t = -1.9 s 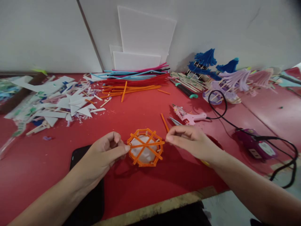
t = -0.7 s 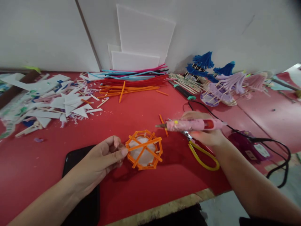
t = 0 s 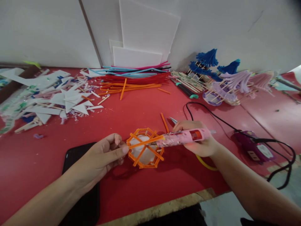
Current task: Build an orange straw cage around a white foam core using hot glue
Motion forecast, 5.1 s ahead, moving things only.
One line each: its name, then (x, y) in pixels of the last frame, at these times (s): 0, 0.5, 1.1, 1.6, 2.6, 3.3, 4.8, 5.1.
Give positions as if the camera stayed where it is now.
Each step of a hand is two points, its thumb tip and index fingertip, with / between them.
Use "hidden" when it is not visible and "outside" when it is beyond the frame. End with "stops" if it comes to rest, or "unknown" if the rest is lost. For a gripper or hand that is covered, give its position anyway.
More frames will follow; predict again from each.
pink hot glue gun: (182, 137) (181, 137) (198, 136) (198, 136) (193, 120) stops
left hand: (131, 147)/(117, 147) (130, 147)/(116, 147) (130, 147)/(116, 146) (130, 147)/(116, 147) (131, 147)/(115, 145) (133, 148)/(118, 149) (133, 152)/(125, 135) (137, 156)/(123, 133)
right hand: (181, 141)/(178, 140) (182, 140)/(180, 140) (193, 139)/(191, 138) (192, 138)/(191, 138) (194, 125)/(188, 123) (164, 141)/(166, 147) (172, 141)/(164, 136) (164, 145)/(160, 149)

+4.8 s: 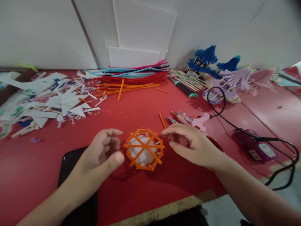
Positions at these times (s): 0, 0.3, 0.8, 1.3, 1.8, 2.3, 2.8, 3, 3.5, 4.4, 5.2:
orange cage with white foam core: (144, 149) (145, 146) (145, 143) (138, 148) (140, 145) (125, 136) (128, 136) stops
pink hot glue gun: (193, 121) (193, 121) (193, 121) (193, 121) (192, 120) (193, 113) (181, 141) (178, 142) (176, 140) (176, 139) (184, 140)
orange straw piece: (144, 146) (145, 143) (145, 141) (138, 145) (139, 141) (124, 132) hidden hidden hidden hidden hidden
left hand: (130, 156)/(122, 138) (135, 159)/(120, 135) (131, 162)/(128, 154) (111, 145)/(120, 141) (151, 165)/(137, 124) (131, 147)/(117, 113) (138, 161)/(134, 144) (137, 161)/(136, 141) (136, 159)/(136, 139) (136, 156)/(137, 137) (139, 160)/(135, 136)
right hand: (170, 143)/(162, 138) (162, 147)/(159, 150) (171, 140)/(168, 148) (167, 166)/(157, 166) (207, 122)/(191, 111) (182, 116)/(180, 111) (177, 140)/(172, 134) (175, 141)/(170, 135) (173, 136)/(171, 136) (173, 136)/(172, 136) (177, 136)/(177, 133)

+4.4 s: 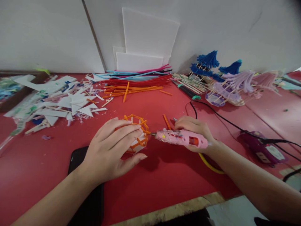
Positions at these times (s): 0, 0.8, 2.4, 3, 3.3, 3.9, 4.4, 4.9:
orange cage with white foam core: (135, 134) (135, 134) (139, 132) (150, 144) stops
pink hot glue gun: (182, 138) (190, 138) (197, 127) (188, 136) (195, 134) (196, 130) (197, 130) (195, 132)
orange straw piece: hidden hidden (140, 127) (151, 139) stops
left hand: (142, 154)/(143, 134) (145, 157)/(141, 134) (137, 145)/(126, 115) (140, 152)/(140, 126) (132, 149)/(137, 121) (125, 126)/(116, 111) (111, 113)/(112, 104) (121, 121)/(118, 112)
right hand: (178, 135)/(177, 135) (182, 135)/(182, 132) (188, 129)/(183, 125) (184, 136)/(179, 136) (185, 135)/(182, 133) (184, 132)/(183, 130) (186, 131)/(185, 130) (184, 133)/(182, 132)

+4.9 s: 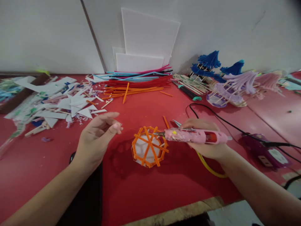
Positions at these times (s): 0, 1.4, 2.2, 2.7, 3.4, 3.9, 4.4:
pink hot glue gun: (195, 136) (190, 141) (187, 140) (196, 124) (193, 124) stops
left hand: (120, 124)/(117, 115) (119, 126)/(116, 115) (120, 125)/(116, 116) (116, 126)/(123, 123) (146, 157)/(136, 134) (144, 158)/(133, 133) (130, 145)/(122, 124)
right hand: (184, 136)/(182, 135) (183, 139)/(180, 139) (182, 138)/(184, 140) (189, 128)/(185, 123) (176, 148)/(169, 147) (160, 159)/(150, 158) (159, 161)/(149, 159)

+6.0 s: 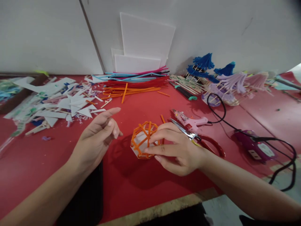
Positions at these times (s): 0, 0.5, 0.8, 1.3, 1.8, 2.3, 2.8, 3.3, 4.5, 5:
pink hot glue gun: (189, 121) (189, 121) (189, 121) (189, 121) (189, 121) (189, 121) (188, 121) (195, 130) (185, 131) (197, 119)
left hand: (118, 120)/(119, 110) (130, 131)/(124, 123) (130, 134)/(116, 131) (122, 135)/(131, 122) (138, 165)/(147, 156) (143, 171)/(146, 156) (144, 178)/(148, 155) (142, 174)/(147, 156) (141, 173)/(147, 158) (140, 172)/(147, 157)
right hand: (159, 153)/(148, 154) (160, 154)/(149, 154) (161, 154)/(149, 154) (161, 157)/(148, 154) (163, 152)/(149, 153) (167, 147)/(152, 143) (201, 125)/(188, 118) (197, 135)/(193, 136) (189, 133)/(191, 135) (197, 124)/(191, 121)

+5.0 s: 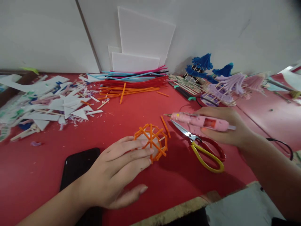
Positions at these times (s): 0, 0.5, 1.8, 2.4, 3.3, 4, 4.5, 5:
pink hot glue gun: (199, 121) (189, 120) (196, 119) stops
orange straw piece: (166, 127) (166, 127) (154, 130) (151, 135) (149, 139) (149, 140) stops
left hand: (143, 180)/(150, 163) (143, 178)/(149, 162) (139, 135)/(141, 132) (134, 134)/(131, 138) (137, 138)/(132, 145) (139, 139)/(133, 146) (138, 139)/(135, 145) (138, 142)/(133, 149)
right hand: (199, 126)/(193, 123) (201, 121)/(189, 115) (165, 129)/(164, 132) (160, 135)/(168, 140) (164, 136)/(167, 142) (164, 140)/(169, 145) stops

